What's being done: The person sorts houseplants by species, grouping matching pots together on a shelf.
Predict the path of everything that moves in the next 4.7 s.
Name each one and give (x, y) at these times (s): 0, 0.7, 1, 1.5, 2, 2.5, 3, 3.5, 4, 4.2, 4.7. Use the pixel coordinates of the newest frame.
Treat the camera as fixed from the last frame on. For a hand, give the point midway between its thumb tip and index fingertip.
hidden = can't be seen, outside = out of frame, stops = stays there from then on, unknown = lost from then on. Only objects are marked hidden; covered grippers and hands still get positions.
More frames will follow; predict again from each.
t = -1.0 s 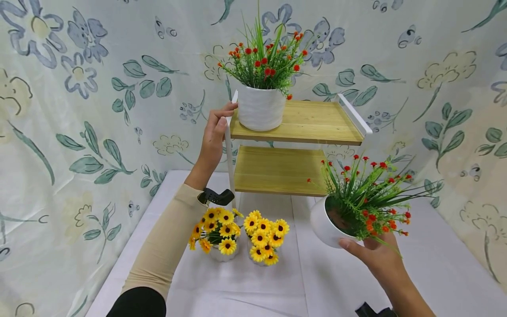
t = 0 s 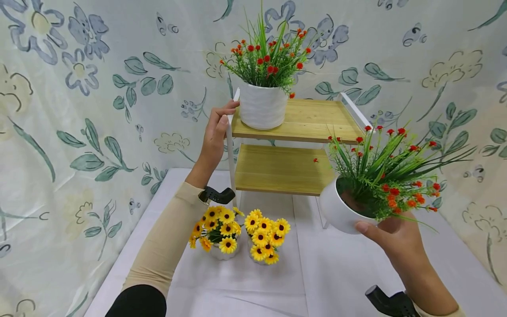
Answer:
red-flowered plant in smooth round white pot: (366, 194) (385, 177) (396, 167) (400, 152) (394, 128) (383, 105) (365, 85) (349, 82) (340, 84) (337, 87) (335, 89)
right hand: (368, 203) (392, 183) (400, 173) (404, 156) (400, 136) (387, 115) (369, 91) (354, 89) (344, 92) (342, 94) (339, 99)

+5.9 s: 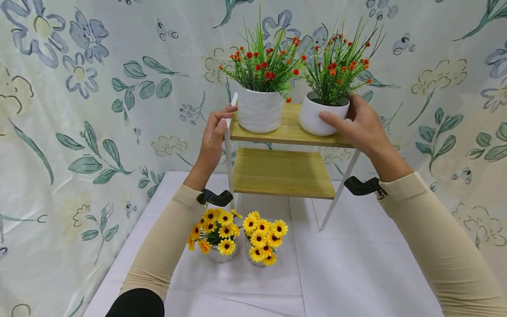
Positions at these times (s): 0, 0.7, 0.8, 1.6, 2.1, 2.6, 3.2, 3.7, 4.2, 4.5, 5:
right hand: (337, 104) (352, 101) (354, 101) (368, 114) (365, 136) (354, 161) (338, 181) (326, 196) (309, 214) (302, 221) (294, 233)

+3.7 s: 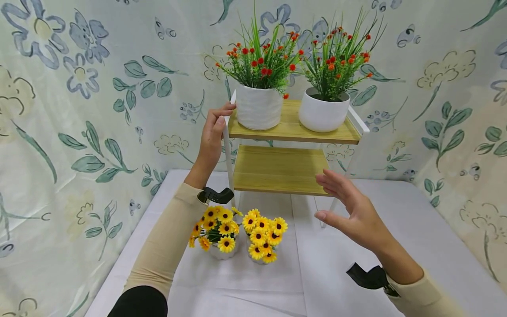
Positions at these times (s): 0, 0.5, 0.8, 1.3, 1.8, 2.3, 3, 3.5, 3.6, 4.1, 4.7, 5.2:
dense yellow sunflowers in white pot: (263, 239) (263, 239) (263, 239) (263, 239) (263, 239) (264, 239) (263, 239) (263, 239) (263, 239) (264, 239) (269, 238) (278, 234)
right hand: (325, 194) (309, 212) (302, 219) (295, 231) (283, 240) (275, 243) (270, 244) (268, 245) (268, 246) (268, 246) (275, 244) (283, 241)

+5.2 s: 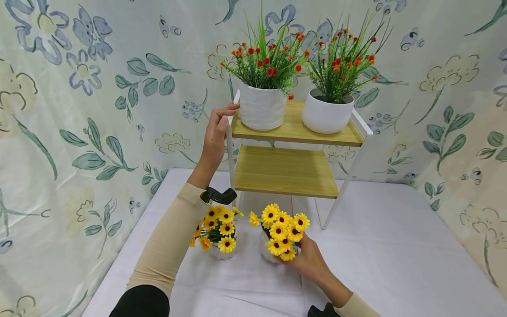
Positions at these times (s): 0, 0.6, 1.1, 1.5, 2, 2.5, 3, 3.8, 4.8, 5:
dense yellow sunflowers in white pot: (280, 235) (291, 227) (301, 218) (312, 208) (319, 195) (322, 185) (319, 176) (319, 173) stops
right hand: (284, 241) (295, 234) (304, 226) (313, 214) (320, 202) (324, 193) (324, 188) (324, 185) (323, 176) (324, 176)

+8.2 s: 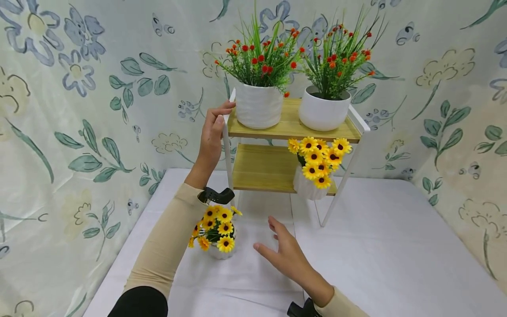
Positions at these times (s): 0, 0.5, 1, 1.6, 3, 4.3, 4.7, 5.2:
yellow and orange sunflowers in white pot: (216, 232) (216, 232) (216, 232) (217, 233) (217, 232) (226, 229) (232, 227) (241, 226)
right hand: (265, 231) (246, 235) (233, 238) (228, 237) (224, 236) (233, 234) (240, 234) (250, 234)

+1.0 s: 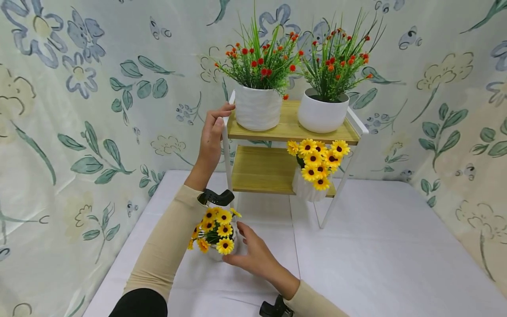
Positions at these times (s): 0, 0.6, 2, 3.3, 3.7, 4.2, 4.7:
yellow and orange sunflowers in white pot: (215, 234) (216, 234) (216, 234) (225, 230) (231, 229) (241, 227) (252, 220)
right hand: (233, 240) (227, 238) (224, 238) (233, 236) (240, 236) (249, 235) (259, 229)

